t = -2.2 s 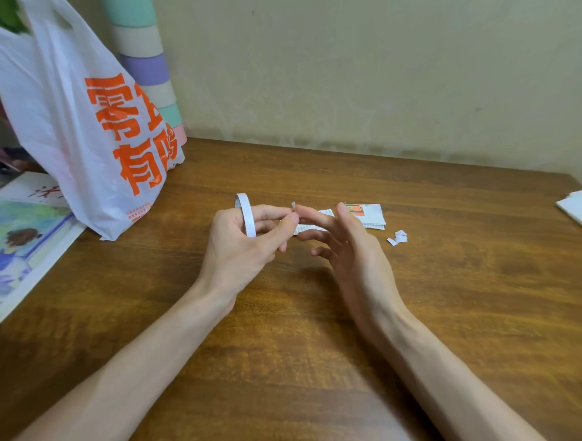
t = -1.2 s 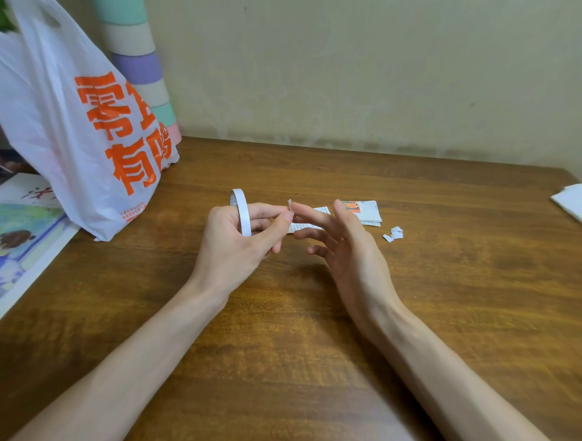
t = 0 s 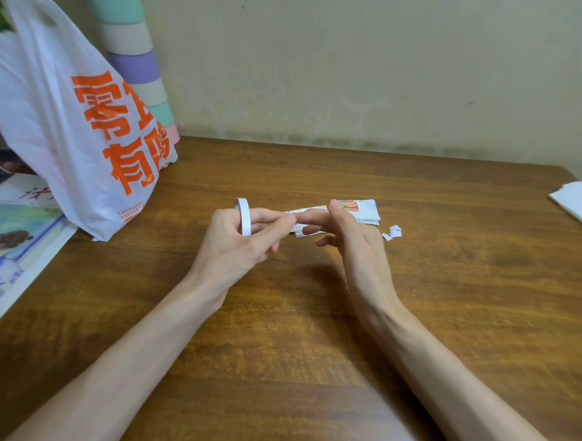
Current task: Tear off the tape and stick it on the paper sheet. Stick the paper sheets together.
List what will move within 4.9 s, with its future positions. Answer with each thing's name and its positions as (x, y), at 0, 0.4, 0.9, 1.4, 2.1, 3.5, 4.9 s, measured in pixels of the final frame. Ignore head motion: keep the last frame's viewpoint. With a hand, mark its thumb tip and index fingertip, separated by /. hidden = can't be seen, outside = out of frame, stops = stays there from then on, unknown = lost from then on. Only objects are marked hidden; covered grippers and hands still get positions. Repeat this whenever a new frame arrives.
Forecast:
white double-sided tape roll: (243, 217) (244, 218) (243, 219) (241, 219) (251, 224) (242, 220) (228, 214)
small piece of tape: (293, 216) (289, 216) (291, 220) (287, 229) (301, 203) hidden hidden
left hand: (288, 216)/(294, 218) (288, 222)/(292, 218) (289, 221)/(293, 222) (284, 238)/(284, 243) (296, 239)/(293, 250) (283, 221)/(290, 225) (266, 212)/(275, 215)
right hand: (338, 205)/(298, 220) (340, 203)/(298, 219) (338, 205)/(297, 219) (333, 206)/(294, 227) (302, 237)/(306, 211) (329, 233)/(326, 215) (297, 222)/(294, 199)

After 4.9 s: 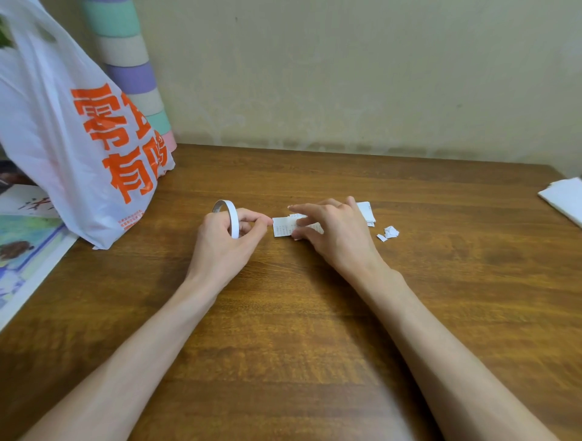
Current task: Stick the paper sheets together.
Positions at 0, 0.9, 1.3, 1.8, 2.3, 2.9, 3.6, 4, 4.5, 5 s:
white double-sided tape roll: (226, 219) (221, 217) (233, 218) (250, 235) (244, 234) (245, 236) (255, 231) (250, 228) (244, 226) (240, 220)
small paper sheet with black picture: (293, 225) (294, 214) (293, 240) (310, 264) stops
small piece of tape: hidden (295, 191) (302, 197) (320, 227) (319, 228) (322, 228) (307, 232) (306, 230) (301, 231) (292, 222)
left hand: (264, 216)/(272, 219) (265, 217)/(266, 205) (284, 225)/(282, 225) (295, 255)/(293, 254) (300, 258)/(293, 236) (299, 256)/(295, 242) (305, 244)/(307, 229) (300, 235)/(303, 228) (296, 231)/(296, 233) (288, 224)/(288, 226)
right hand: (295, 225)/(291, 203) (305, 210)/(301, 190) (307, 232)/(307, 200) (316, 253)/(321, 231) (325, 256)/(321, 230) (326, 257)/(325, 233) (318, 253)/(304, 237) (318, 250)/(302, 234) (317, 253)/(299, 238) (307, 253)/(302, 221)

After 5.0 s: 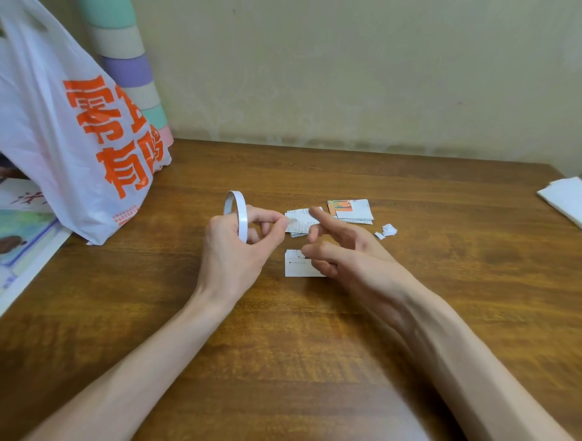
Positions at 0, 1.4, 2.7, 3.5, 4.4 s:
white double-sided tape roll: (236, 216) (229, 216) (252, 231) (259, 234) (262, 235)
small piece of tape: (289, 219) (306, 228) (307, 257) stops
left hand: (285, 220)/(284, 222) (260, 203)/(257, 185) (297, 269)/(298, 225) (298, 268)/(308, 236) (296, 267)/(314, 229)
right hand: (304, 250)/(299, 218) (318, 228)/(317, 238) (317, 242)/(312, 264) stops

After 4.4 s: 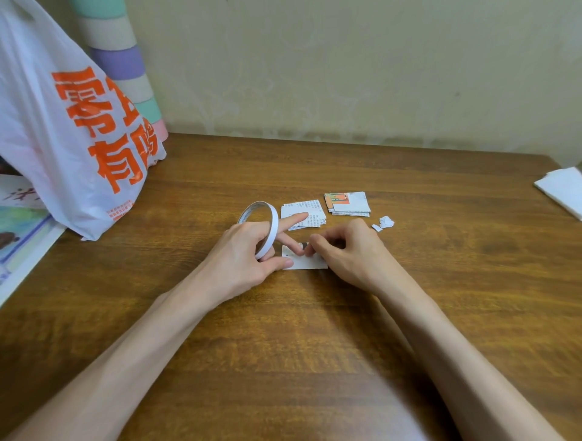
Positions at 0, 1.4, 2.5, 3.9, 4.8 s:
white double-sided tape roll: (258, 228) (255, 225) (253, 226) (245, 227) (244, 228)
left hand: (293, 260)/(311, 221) (297, 260)/(306, 244) (293, 259)/(306, 234) (300, 260)/(292, 238) (299, 260)/(291, 239)
right hand: (315, 234)/(307, 256) (322, 234)/(322, 257) (307, 245)/(320, 248) (302, 242)/(320, 233) (317, 247)/(303, 247)

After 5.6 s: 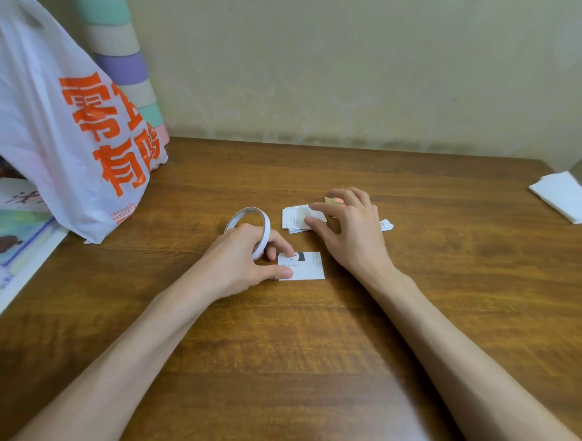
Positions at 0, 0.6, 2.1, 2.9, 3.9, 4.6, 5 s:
white double-sided tape roll: (247, 233) (227, 215) (246, 221) (237, 225) (239, 228) stops
small paper sheet with printed text: (304, 216) (299, 214) (304, 243) (303, 260) (301, 265) stops
left hand: (294, 271)/(294, 254) (277, 221)/(272, 214) (289, 235)/(281, 240) (276, 240)/(277, 243) (281, 249)/(278, 247) (281, 254)/(278, 252) (282, 255)/(280, 251)
right hand: (310, 219)/(314, 207) (300, 217)/(305, 212) (309, 228)/(323, 239) (312, 243)/(317, 249) (307, 247)/(314, 253) stops

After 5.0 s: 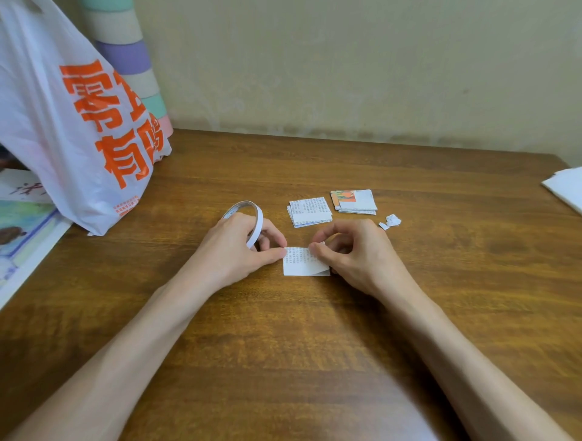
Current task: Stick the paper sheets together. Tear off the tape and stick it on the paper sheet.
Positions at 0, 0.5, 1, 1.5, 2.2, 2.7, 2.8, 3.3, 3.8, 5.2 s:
white double-sided tape roll: (243, 225) (246, 228) (247, 228) (247, 229) (263, 222) (262, 217) (262, 219) (261, 215) (249, 211) (277, 207)
small paper sheet with printed text: (306, 261) (305, 261) (305, 262) (306, 262) (302, 235) (308, 229) (311, 231) (308, 227) (298, 223) (352, 200)
left hand: (287, 249)/(285, 246) (299, 259)/(286, 251) (305, 265)/(287, 248) (304, 267)/(291, 243) (297, 225)/(294, 247) (297, 215)/(290, 252) (302, 221)/(296, 249) (295, 211)/(298, 230) (282, 204)/(284, 223) (304, 221)/(318, 236)
right hand: (313, 244)/(319, 248) (303, 249)/(308, 234) (294, 251)/(312, 222) (318, 255)/(327, 251) (307, 230)/(316, 243) (311, 221)/(310, 234) (313, 218)/(317, 238) (306, 227)/(309, 230) (310, 224)/(303, 231) (370, 191)/(383, 171)

